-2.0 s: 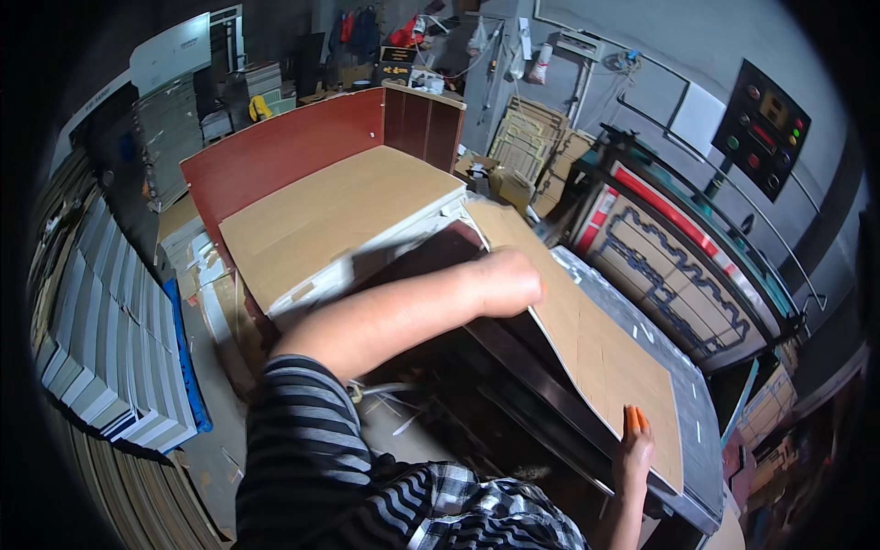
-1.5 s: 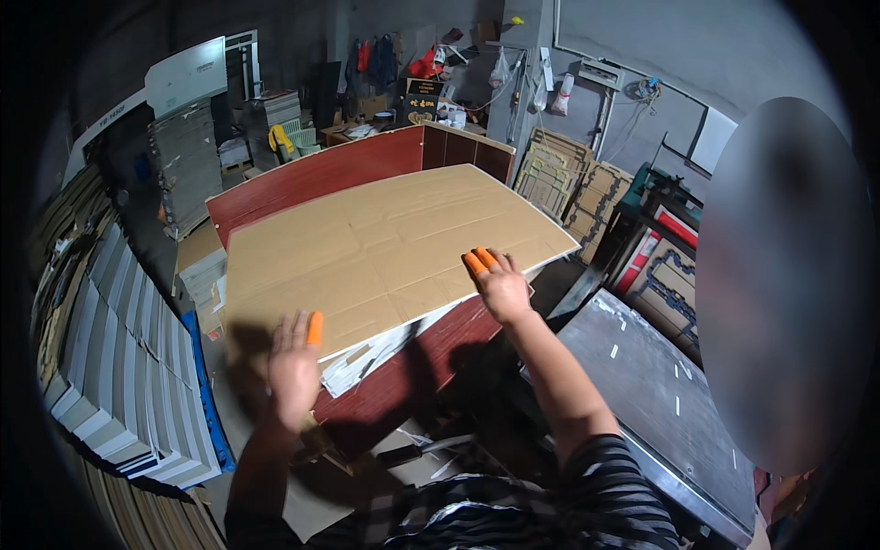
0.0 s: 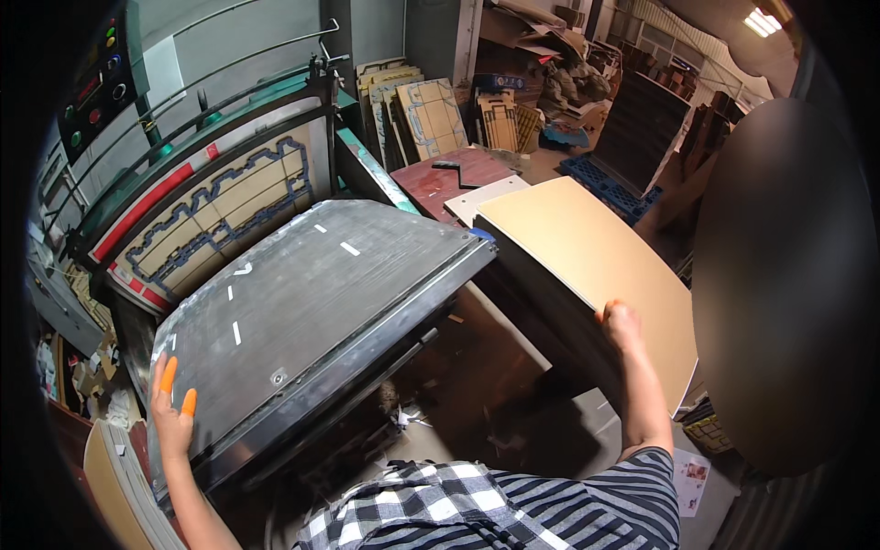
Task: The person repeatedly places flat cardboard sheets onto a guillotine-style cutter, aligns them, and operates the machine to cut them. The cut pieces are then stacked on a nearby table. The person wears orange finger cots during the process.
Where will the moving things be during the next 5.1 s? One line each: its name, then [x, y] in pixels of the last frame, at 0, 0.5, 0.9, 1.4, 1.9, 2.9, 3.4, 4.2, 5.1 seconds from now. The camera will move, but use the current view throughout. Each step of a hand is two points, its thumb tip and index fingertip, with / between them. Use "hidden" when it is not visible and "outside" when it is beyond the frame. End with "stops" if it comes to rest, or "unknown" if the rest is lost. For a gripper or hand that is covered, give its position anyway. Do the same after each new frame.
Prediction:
brown cardboard sheet: [602, 268] [274, 244] [153, 366] [132, 370] [151, 331] [113, 339] [103, 364] hidden hidden
left hand: [187, 395]/[173, 360] [232, 368]/[187, 331] [254, 394]/[238, 372] [246, 400]/[230, 380] [256, 372]/[235, 351] [267, 377]/[255, 354] [265, 374]/[255, 352] [221, 328]/[210, 311] [155, 249]/[136, 215]
right hand: [598, 310]/[609, 311] [472, 280]/[462, 244] [311, 335]/[313, 335] [312, 335]/[310, 309] [299, 319]/[309, 301] [147, 137]/[135, 92] [142, 103]/[147, 70] [435, 295]/[435, 242] [549, 350]/[559, 335]

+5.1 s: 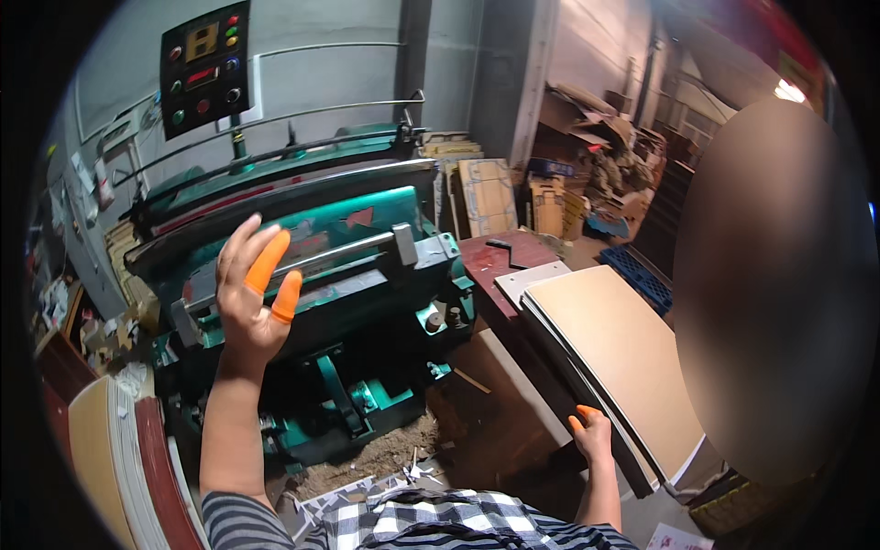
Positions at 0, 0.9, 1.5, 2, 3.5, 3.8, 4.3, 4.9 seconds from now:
brown cardboard sheet: hidden [317, 388] [126, 435] hidden [104, 488] stops
brown cardboard sheet: [622, 357] [622, 357] hidden hidden [642, 339] [519, 265] [297, 348] [286, 338]
left hand: [297, 270]/[284, 237] [324, 492]/[302, 458] unknown
right hand: [571, 419]/[581, 407] [448, 415]/[443, 363] [257, 423]/[222, 410] [119, 466]/[105, 455] [633, 359]/[636, 364] [593, 326]/[591, 313] [368, 389]/[370, 368] [338, 384]/[346, 351]

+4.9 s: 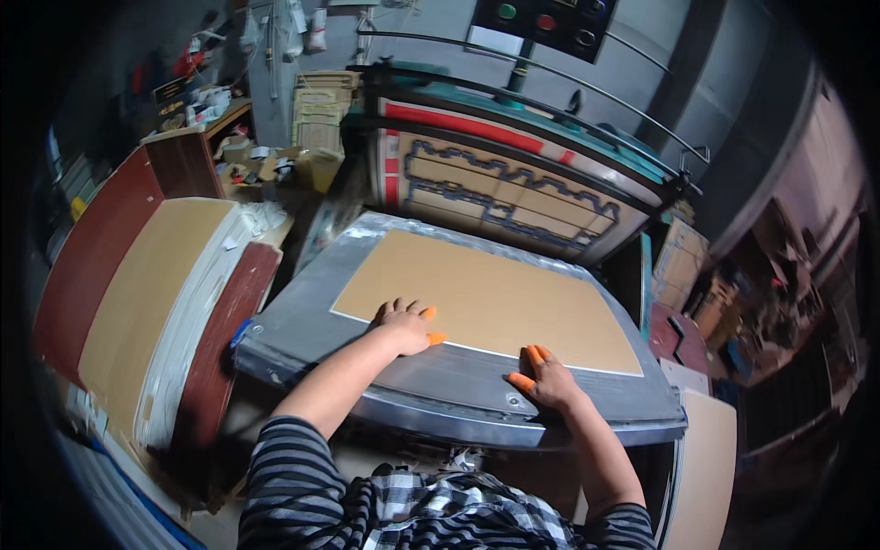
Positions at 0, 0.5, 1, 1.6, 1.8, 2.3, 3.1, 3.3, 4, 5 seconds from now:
brown cardboard sheet: [488, 300] [498, 301] [479, 291] [486, 276] hidden hidden hidden hidden [454, 387] [111, 317]
left hand: [444, 339]/[433, 310] [495, 382]/[486, 349] [499, 382]/[485, 350] [516, 328]/[503, 311] [525, 228]/[522, 204] [540, 374]/[542, 366] [629, 269]/[646, 228] [524, 233]/[516, 195] [370, 451]/[379, 421] [133, 406]/[125, 393]
right hand: [507, 376]/[529, 345] [520, 345]/[535, 320] [563, 79]/[582, 41] [609, 136]/[621, 70] [676, 354]/[712, 278] [619, 449]/[637, 435] [628, 486]/[641, 476] [635, 496]/[647, 488] [540, 476]/[561, 417] [191, 330]/[185, 309]

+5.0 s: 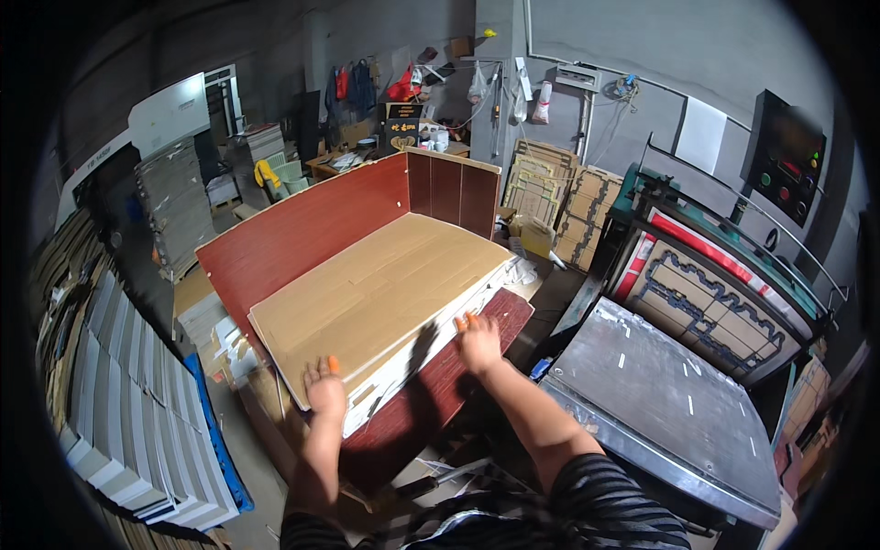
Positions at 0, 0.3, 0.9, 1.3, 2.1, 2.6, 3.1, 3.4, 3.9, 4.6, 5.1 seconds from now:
brown cardboard sheet: [378, 289] [391, 292] [425, 293] stops
brown cardboard sheet: hidden hidden hidden hidden [757, 416] [713, 406] [711, 395] [712, 396] [713, 400] [703, 390] [711, 378]
left hand: [335, 372]/[330, 356] [352, 368]/[345, 355] [534, 328]/[540, 305] [691, 405]/[704, 387] [713, 430]/[719, 399] [658, 430]/[653, 407] [652, 409]/[649, 392] [685, 442]/[688, 417] [693, 459]/[691, 434] [699, 464]/[694, 442] [718, 413]/[710, 405]
right hand: [463, 341]/[464, 321] [541, 462]/[539, 445] unknown

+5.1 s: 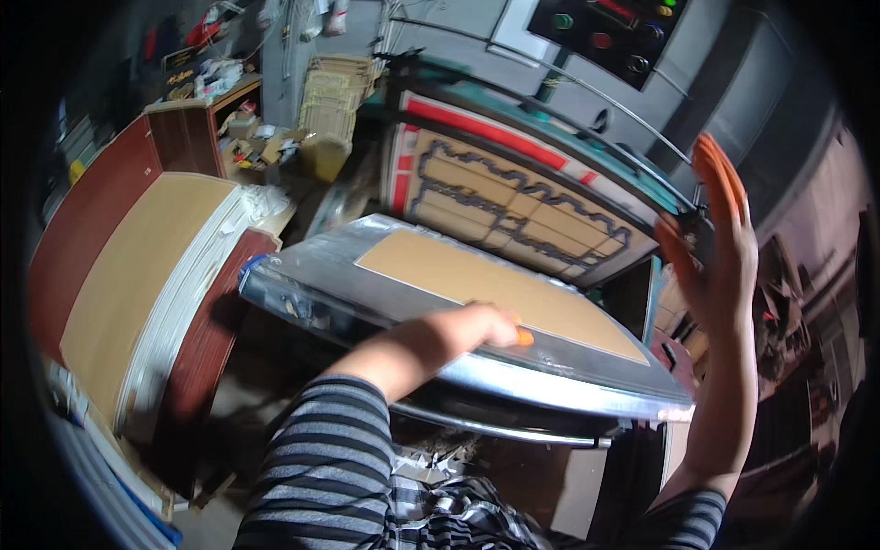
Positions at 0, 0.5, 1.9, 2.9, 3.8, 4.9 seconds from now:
brown cardboard sheet: [506, 291] hidden [594, 375] [540, 444] hidden hidden
left hand: [527, 337]/[517, 323] [545, 337]/[554, 325] [516, 444]/[523, 424] [421, 401]/[443, 380] unknown
right hand: [674, 219]/[707, 153] [639, 523]/[660, 513] [673, 434]/[684, 425] [667, 501]/[674, 486] [182, 277]/[150, 271] unknown

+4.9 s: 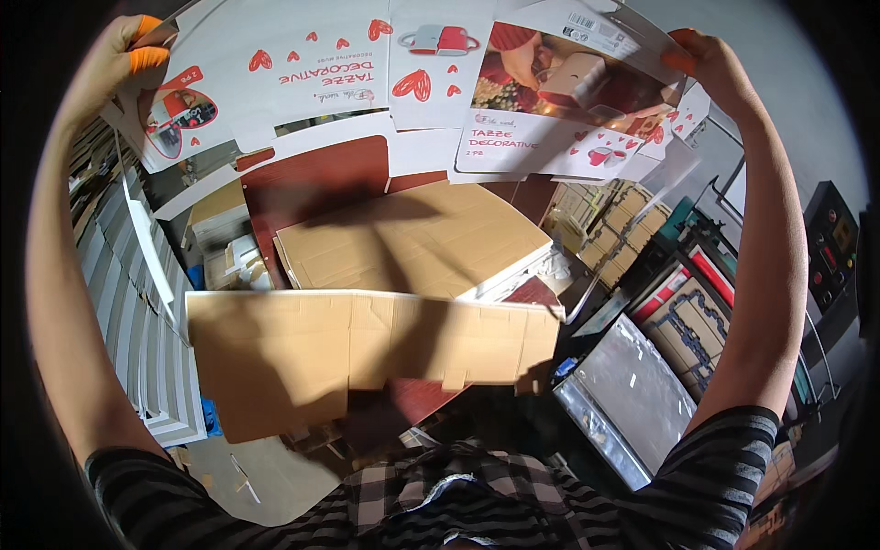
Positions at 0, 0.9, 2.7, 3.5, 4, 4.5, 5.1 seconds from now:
brown cardboard sheet: [413, 89] [440, 219] [332, 91] [448, 230] [427, 286] [419, 295] [424, 284]
die-cut cardboard piece: [371, 351] [371, 351] [375, 214] stops
left hand: [161, 51]/[154, 50] [303, 276]/[309, 264] [257, 127]/[278, 97] [364, 311]/[360, 303] [386, 350]/[377, 321] [284, 281]/[278, 285] [289, 286]/[279, 275]
right hand: [667, 57]/[663, 43] [569, 224]/[564, 213] [416, 171]/[420, 164] [541, 245]/[530, 241] [569, 273]/[551, 266] [558, 262]/[552, 260] [525, 274]/[528, 265]

